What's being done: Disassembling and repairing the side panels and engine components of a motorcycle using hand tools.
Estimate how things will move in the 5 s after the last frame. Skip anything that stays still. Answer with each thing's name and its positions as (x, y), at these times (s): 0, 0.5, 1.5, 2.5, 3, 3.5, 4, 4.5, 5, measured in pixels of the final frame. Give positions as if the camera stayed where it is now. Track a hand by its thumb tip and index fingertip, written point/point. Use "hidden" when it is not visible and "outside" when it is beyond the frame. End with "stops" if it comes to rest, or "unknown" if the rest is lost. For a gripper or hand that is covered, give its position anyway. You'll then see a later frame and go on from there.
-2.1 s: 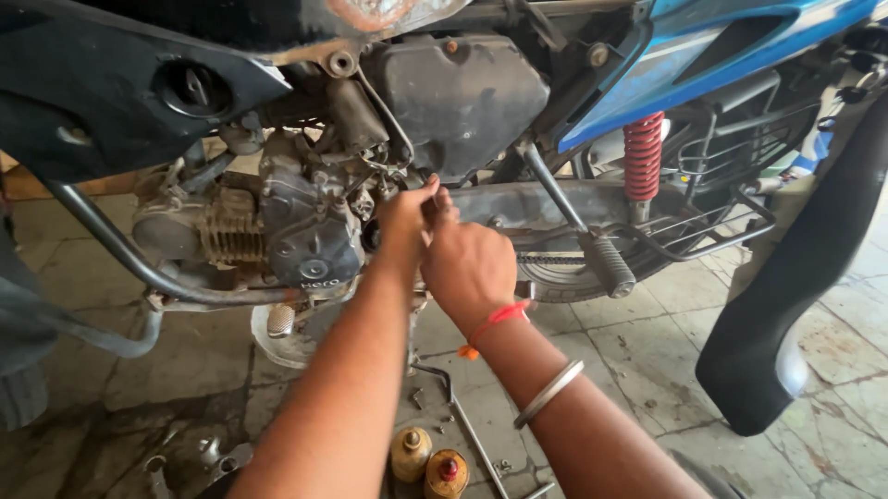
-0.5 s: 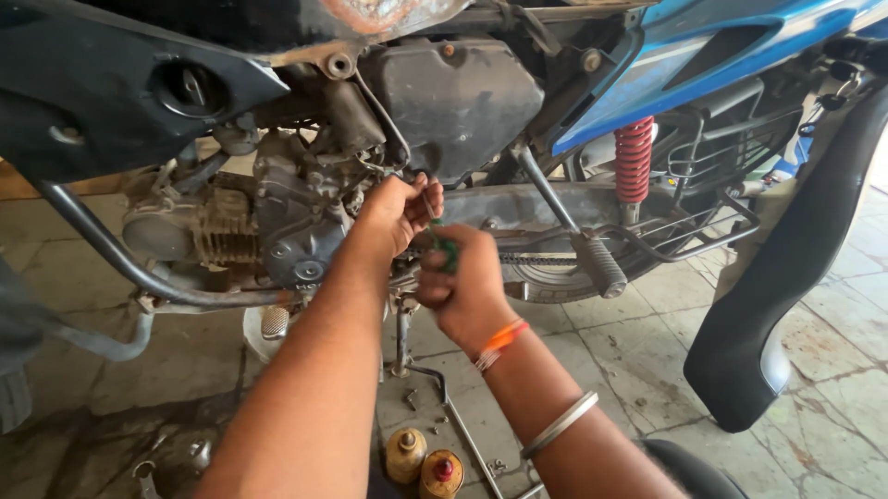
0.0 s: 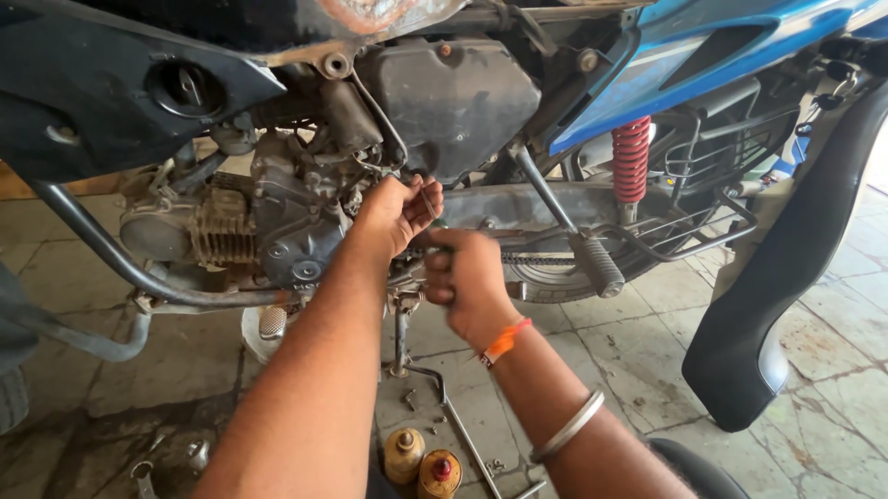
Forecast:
green-handled screwdriver: (436, 230) (440, 220) (436, 248) (423, 245) stops
left hand: (414, 184)/(423, 181) (413, 181)/(425, 180) (424, 180)/(428, 187) (416, 187)/(421, 190) (413, 192)/(418, 193) (409, 194)/(416, 195) (413, 194)/(421, 199) (418, 207)/(422, 211) (418, 202)/(428, 203)
right hand: (427, 249)/(425, 242) (441, 236)/(446, 233) (428, 227)/(429, 236) (416, 225)/(414, 241) (417, 226)/(413, 245) (418, 227)/(415, 244) (424, 229)/(413, 247) (425, 233)/(418, 243) (431, 229)/(419, 238)

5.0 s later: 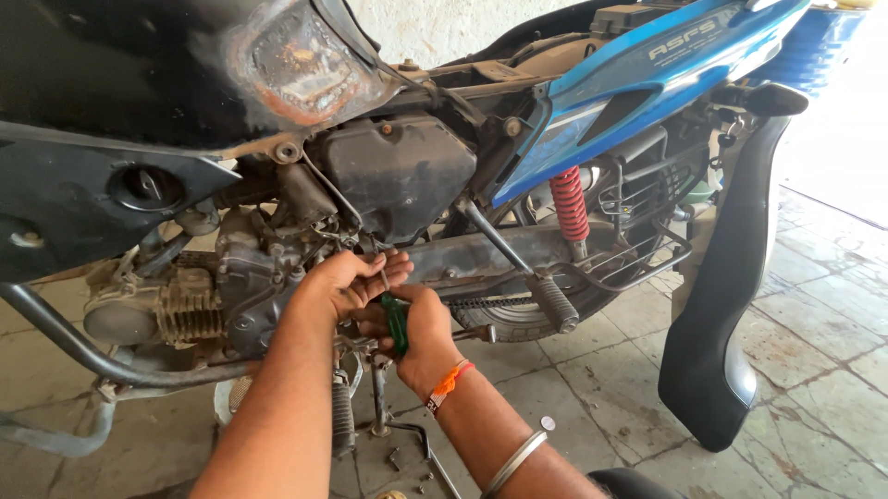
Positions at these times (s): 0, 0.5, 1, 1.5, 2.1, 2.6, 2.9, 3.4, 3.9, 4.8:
left hand: (385, 256)/(395, 255) (382, 251)/(393, 255) (379, 247)/(388, 247) (371, 232)/(380, 241) stops

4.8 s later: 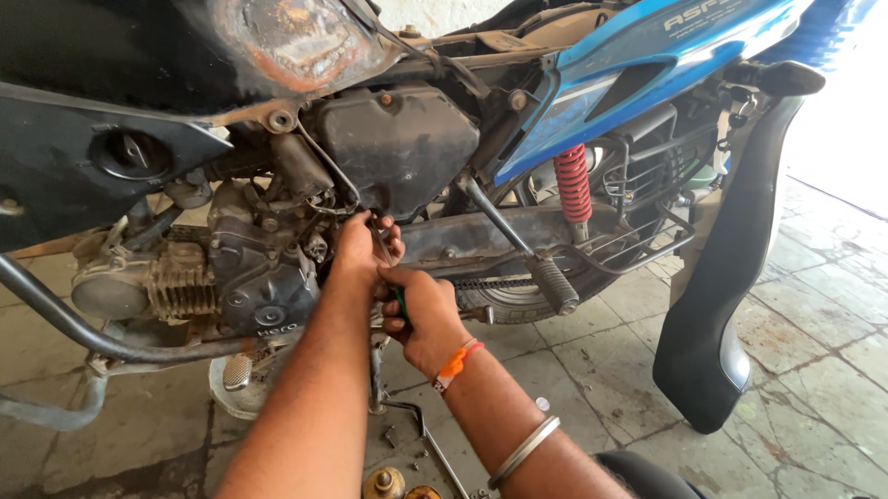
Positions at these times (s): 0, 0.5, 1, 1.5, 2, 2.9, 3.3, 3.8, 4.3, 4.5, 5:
green-handled screwdriver: (394, 283) (393, 280) (405, 270) (440, 259) (436, 258) (437, 262) (436, 259) (435, 255) (436, 255) (437, 256) (459, 253)
left hand: (369, 211)/(378, 220) (369, 218)/(373, 216) (363, 209)/(376, 216) (366, 207)/(379, 212) (367, 209)/(380, 217) (370, 208)/(370, 220) (366, 207)/(373, 218) (361, 205)/(375, 216) (366, 206)/(369, 213) (358, 207)/(374, 215) (469, 334)/(453, 335)
right hand: (387, 270)/(391, 281) (396, 264)/(387, 285) (412, 268)/(403, 287) (443, 253)/(437, 276) (438, 254)/(429, 277) (440, 253)/(433, 271) (439, 252)/(433, 273) (438, 252)/(433, 271) (442, 251)/(436, 272) (441, 252)/(436, 272) (465, 248)/(471, 281)

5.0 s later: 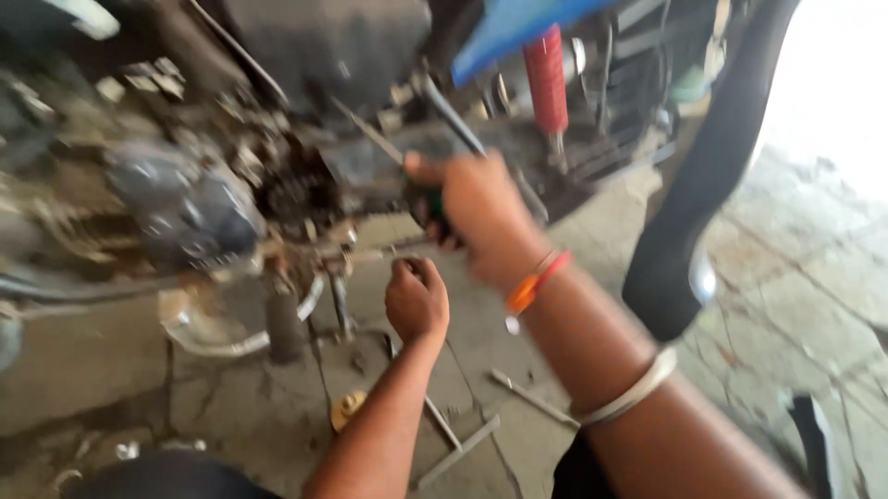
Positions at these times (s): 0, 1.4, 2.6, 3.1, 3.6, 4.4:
green-handled screwdriver: (408, 166) (442, 155) (258, 120) (239, 92) (232, 86) hidden
left hand: (432, 265)/(416, 267) (238, 133)/(247, 113) (231, 59)/(206, 36) (231, 61)/(209, 35) (241, 52)/(212, 25) (247, 41)/(217, 23)
right hand: (414, 161)/(423, 200) (446, 162)/(467, 145) (256, 128)/(269, 106) (258, 133)/(260, 99) (230, 102)/(241, 127) (234, 92)/(243, 104)

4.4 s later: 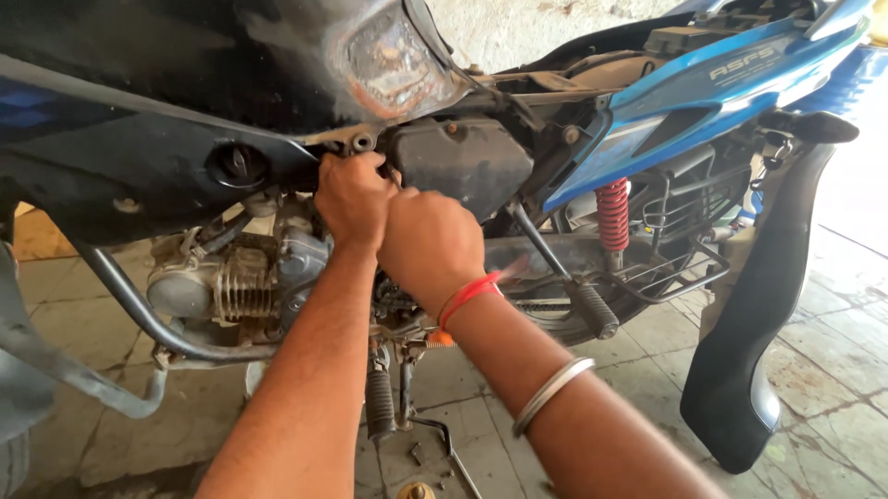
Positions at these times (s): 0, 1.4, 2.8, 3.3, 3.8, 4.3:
green-handled screwdriver: hidden (409, 207) (389, 178) (389, 180) (401, 191) (399, 189)
right hand: (397, 206)/(400, 212) (408, 212)/(415, 208) (395, 214)/(405, 205) (400, 222)/(410, 214) (405, 208)/(424, 213) (400, 209)/(420, 216)

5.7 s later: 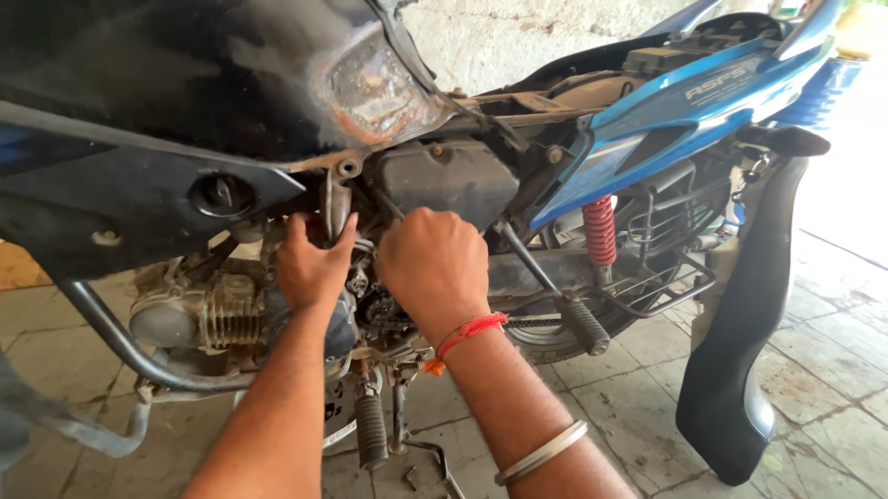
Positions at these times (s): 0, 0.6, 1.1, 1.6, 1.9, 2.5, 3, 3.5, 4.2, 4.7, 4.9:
green-handled screwdriver: (397, 216) (395, 221) (399, 228) (397, 228) (404, 244) (394, 231) (401, 241) (411, 252) (401, 254) stops
left hand: (356, 217)/(313, 216) (351, 223)/(333, 226) (353, 225)/(332, 228) (352, 226)/(330, 228) (350, 227)/(329, 228) (349, 226)/(328, 228) (349, 225)/(329, 227) (343, 227)/(325, 228) stops
right hand: (397, 235)/(413, 244) (402, 259)/(410, 260) (403, 233)/(397, 241) (440, 233)/(454, 232) (398, 240)/(390, 246) (399, 235)/(399, 264) (395, 243)/(394, 257) (405, 241)/(410, 252) (410, 237)/(399, 250) (395, 239)/(390, 253) (387, 244)/(391, 253)

